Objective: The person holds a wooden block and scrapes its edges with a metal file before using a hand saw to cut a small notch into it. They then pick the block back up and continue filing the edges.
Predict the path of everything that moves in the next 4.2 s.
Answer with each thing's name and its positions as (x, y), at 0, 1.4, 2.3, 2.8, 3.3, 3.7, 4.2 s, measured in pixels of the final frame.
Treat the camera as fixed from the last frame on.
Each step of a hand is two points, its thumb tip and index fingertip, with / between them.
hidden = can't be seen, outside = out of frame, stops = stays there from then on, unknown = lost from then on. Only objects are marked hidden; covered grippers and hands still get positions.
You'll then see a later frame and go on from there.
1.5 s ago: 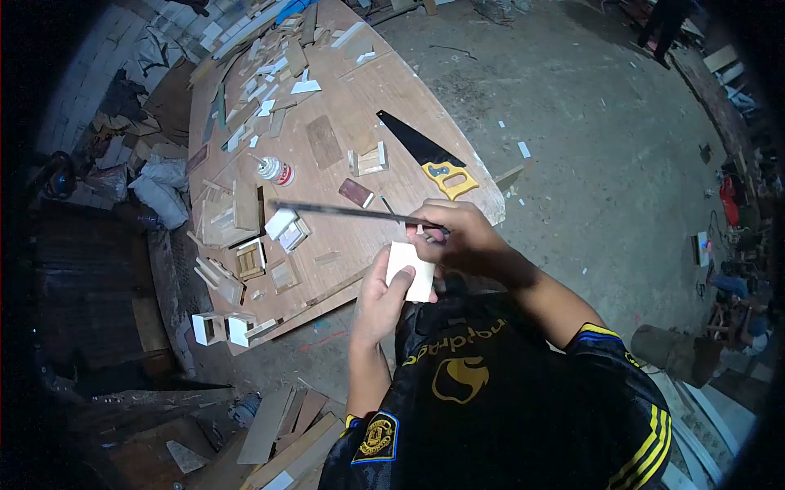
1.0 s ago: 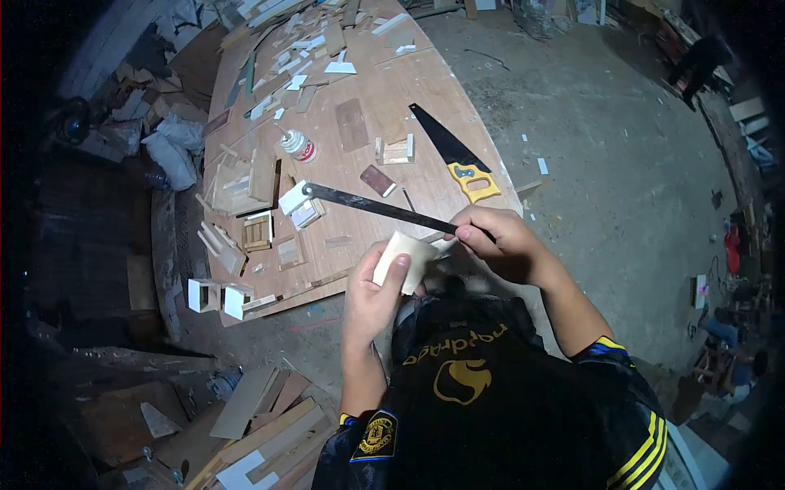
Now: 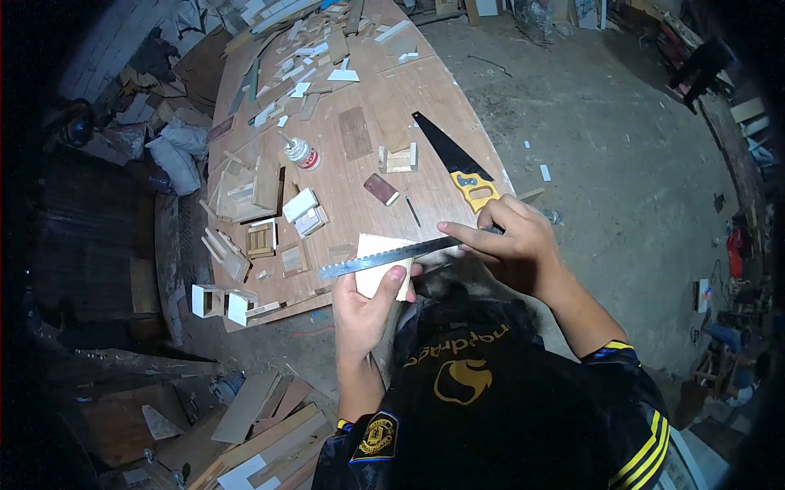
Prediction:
small pale wooden block: (384, 267) (358, 260) (358, 276) (360, 270) (362, 266) (370, 266) (384, 266)
long dark metal blade (file): (397, 255) (410, 185) (382, 249) (382, 249) (371, 248) (369, 234) (348, 237)
left hand: (400, 266)/(398, 250) (373, 261)/(369, 247) (378, 270)/(362, 256) (378, 263)/(365, 250) (380, 261)/(363, 248) (387, 259)/(377, 247) (401, 255)/(392, 255)
right hand: (474, 248)/(449, 228) (488, 203)/(475, 163) (449, 247)/(438, 223) (462, 246)/(448, 217) (441, 248)/(429, 222) (443, 242)/(432, 214) (412, 253)/(408, 219)

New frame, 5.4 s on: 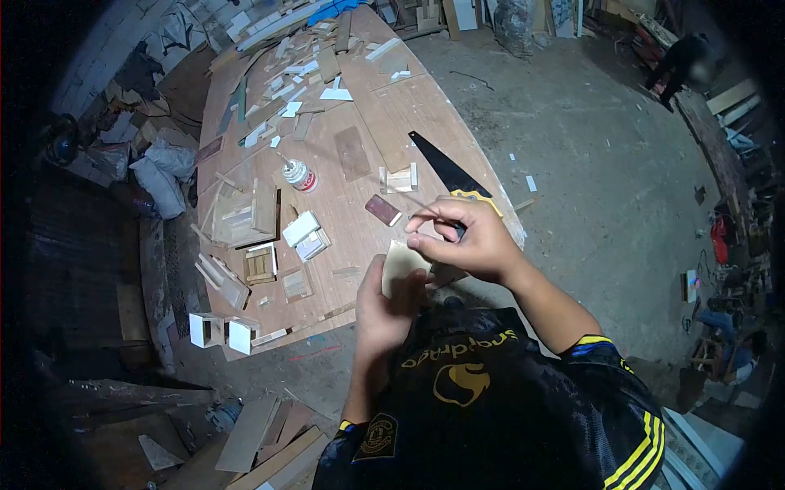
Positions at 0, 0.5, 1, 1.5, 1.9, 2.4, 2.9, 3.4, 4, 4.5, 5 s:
small pale wooden block: (404, 269) (391, 257) (366, 265) (318, 273) (326, 267) (329, 270) (331, 271) (329, 270) (330, 275) (335, 277) (336, 272)
long dark metal blade (file): (390, 186) (338, 259) (320, 262) (309, 247) (315, 260) (324, 260) (325, 264) (322, 259) (321, 257) (323, 253) (328, 246)
left hand: (421, 269)/(414, 266) (408, 264)/(392, 250) (381, 274)/(377, 267) (315, 267)/(330, 264) (325, 266)/(334, 260) (329, 274)/(331, 259) (335, 270)/(339, 266) (329, 261)/(332, 265) (321, 258)/(330, 264) (326, 255)/(336, 264) (330, 248)/(343, 259)
right hand: (417, 243)/(415, 230) (402, 243)/(405, 227) (380, 252)/(379, 234) (367, 253)/(369, 245) (365, 261)/(379, 252) (373, 265)/(384, 249) (373, 267)/(384, 251) (373, 271)/(384, 255) (367, 273)/(378, 259) (366, 268)/(380, 256) (369, 263)/(383, 253)

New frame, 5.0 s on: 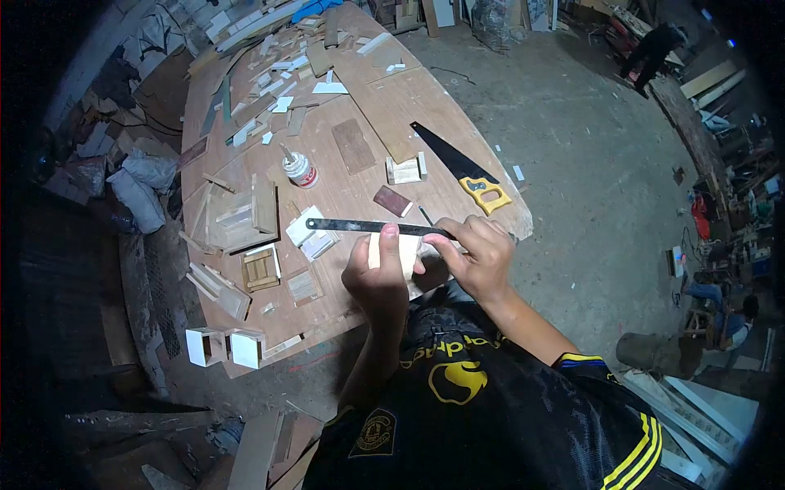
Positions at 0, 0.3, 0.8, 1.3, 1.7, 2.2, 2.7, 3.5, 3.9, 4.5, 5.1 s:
small pale wooden block: (395, 254) (393, 250) (402, 250) (417, 228) (444, 207) (449, 193) (482, 184) (509, 188) (521, 189) (519, 188) (490, 167)
long dark metal blade (file): (380, 227) (378, 221) (468, 106) (408, 171) (431, 165) (571, 100) (458, 144) (477, 134) (509, 93) (498, 153) (470, 147)
left hand: (389, 226)/(400, 240) (382, 220)/(395, 233) (405, 238)/(403, 241) (439, 220)/(418, 216) (467, 202)/(448, 197) (451, 181)/(442, 181) (486, 169)/(480, 170) (508, 174)/(503, 178) (519, 173)/(514, 171) (524, 186)/(508, 174) (481, 151)/(473, 144)
right hand: (430, 242)/(443, 230) (429, 238)/(443, 224) (475, 187)/(469, 180) (457, 227)/(453, 213) (477, 205)/(477, 198) (547, 135)/(548, 109) (508, 164)/(504, 147) (514, 161)/(506, 158) (559, 143)/(549, 157) (549, 159)/(536, 150) (527, 158)/(519, 152)

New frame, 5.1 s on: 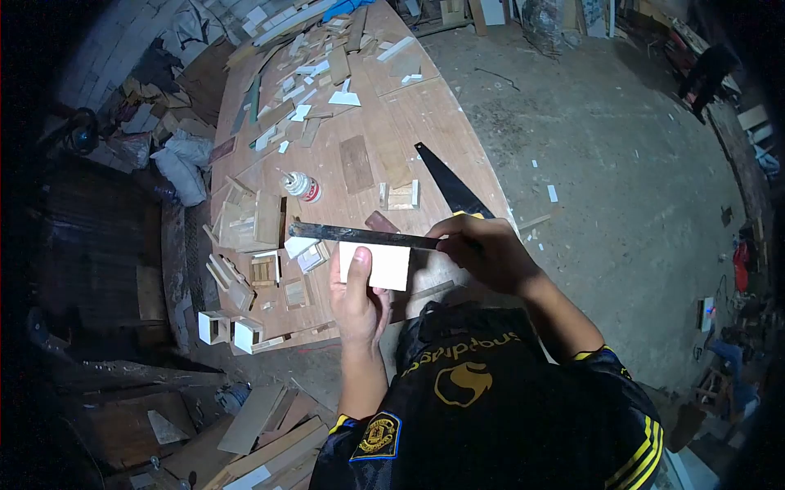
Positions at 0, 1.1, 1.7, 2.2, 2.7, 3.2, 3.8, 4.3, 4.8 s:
small pale wooden block: (374, 266) (357, 273) (356, 274) (337, 271) (341, 279) (336, 277) (363, 291) (376, 290) (354, 297)
long dark metal blade (file): (367, 236) (350, 253) (349, 247) (352, 237) (334, 249) (435, 138) (361, 190) (405, 164) (380, 186)
left hand: (361, 252)/(365, 236) (328, 259)/(346, 250) (324, 260)/(343, 249) (304, 260)/(322, 244) (310, 263)/(329, 255) (309, 275)/(323, 259) (348, 300)/(341, 279) (364, 293)/(366, 276) (335, 304)/(335, 282)
right hand: (445, 246)/(434, 238) (435, 264)/(422, 245) (428, 269)/(412, 246) (437, 258)/(421, 241) (416, 267)/(400, 247) (466, 226)/(457, 216) (404, 266)/(402, 260) stops

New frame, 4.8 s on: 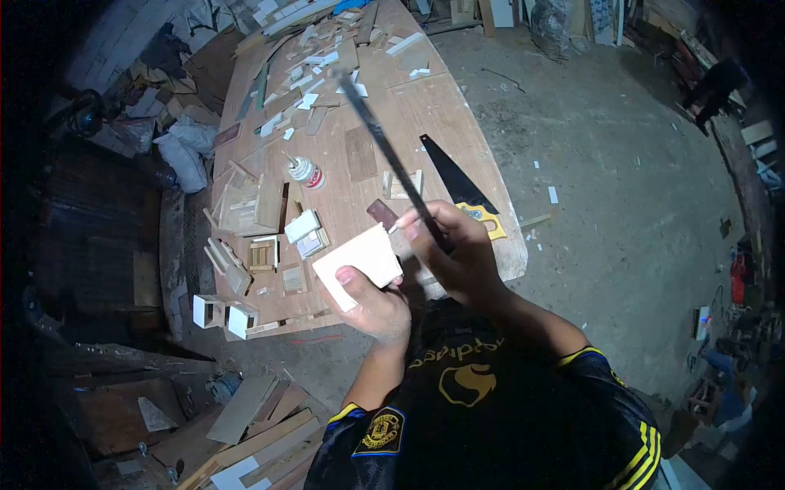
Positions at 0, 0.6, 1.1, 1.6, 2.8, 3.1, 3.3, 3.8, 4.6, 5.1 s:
small pale wooden block: (358, 266) (351, 282) (309, 285) (275, 287) (283, 282) (253, 286) (252, 285) (249, 283) (256, 284) (249, 277)
long dark metal blade (file): (391, 157) (356, 180) (315, 197) (272, 252) (275, 254) (276, 253) (271, 252) stops
left hand: (339, 270)/(339, 252) (338, 288)/(341, 272) (312, 291)/(307, 271) (252, 278)/(276, 264) (262, 274)/(276, 262) (214, 287)/(242, 240) (210, 294)/(243, 239) (207, 287)/(241, 236) (206, 286)/(253, 233) (206, 283)/(250, 232)
right hand: (411, 231)/(413, 230) (384, 264)/(387, 258) (346, 261)/(357, 259) (323, 283)/(316, 260) (318, 292)/(317, 275) (314, 291)/(314, 274) (310, 294)/(310, 275) stops

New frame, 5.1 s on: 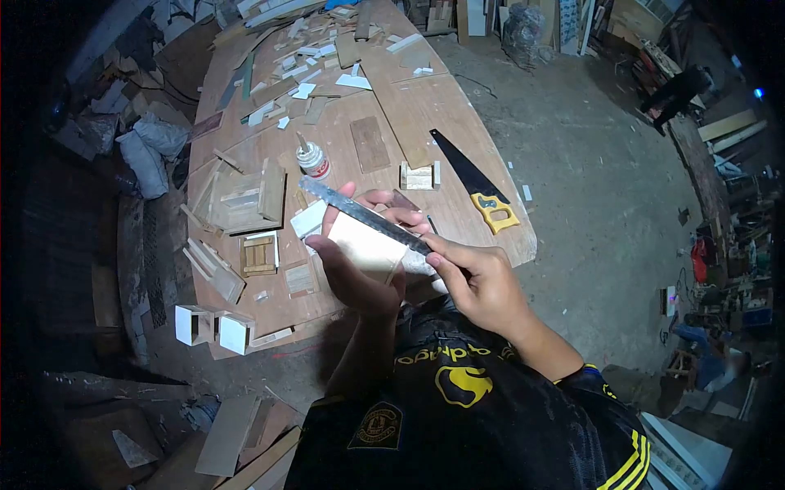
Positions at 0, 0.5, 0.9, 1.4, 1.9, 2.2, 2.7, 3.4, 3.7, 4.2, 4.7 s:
small pale wooden block: (369, 240) (376, 240) (362, 242) (362, 251) (357, 254) (365, 256) (382, 254) (387, 256) (386, 256) (406, 245) (447, 227)
long dark metal blade (file): (369, 218) (372, 223) (379, 230) (370, 235) (384, 224) (377, 231) (372, 251) (385, 249) (384, 264) (393, 253) (427, 235)
left hand: (306, 248)/(351, 187) (357, 235)/(342, 182) (287, 250)/(340, 186) (293, 256)/(342, 196) (282, 275)/(352, 201) (293, 268)/(344, 192) (306, 273)/(363, 199) (314, 284)/(365, 203) (315, 288)/(368, 205) (331, 270)/(383, 193) (375, 240)/(435, 176)
right hand: (437, 260)/(428, 238) (444, 264)/(433, 244) (443, 273)/(434, 252) (437, 278)/(427, 255) (449, 274)/(441, 254) (444, 276)/(437, 256) (444, 288)/(436, 266) (455, 289)/(444, 269) (454, 301)/(442, 283) (470, 288)/(455, 266) (487, 288)/(478, 259)

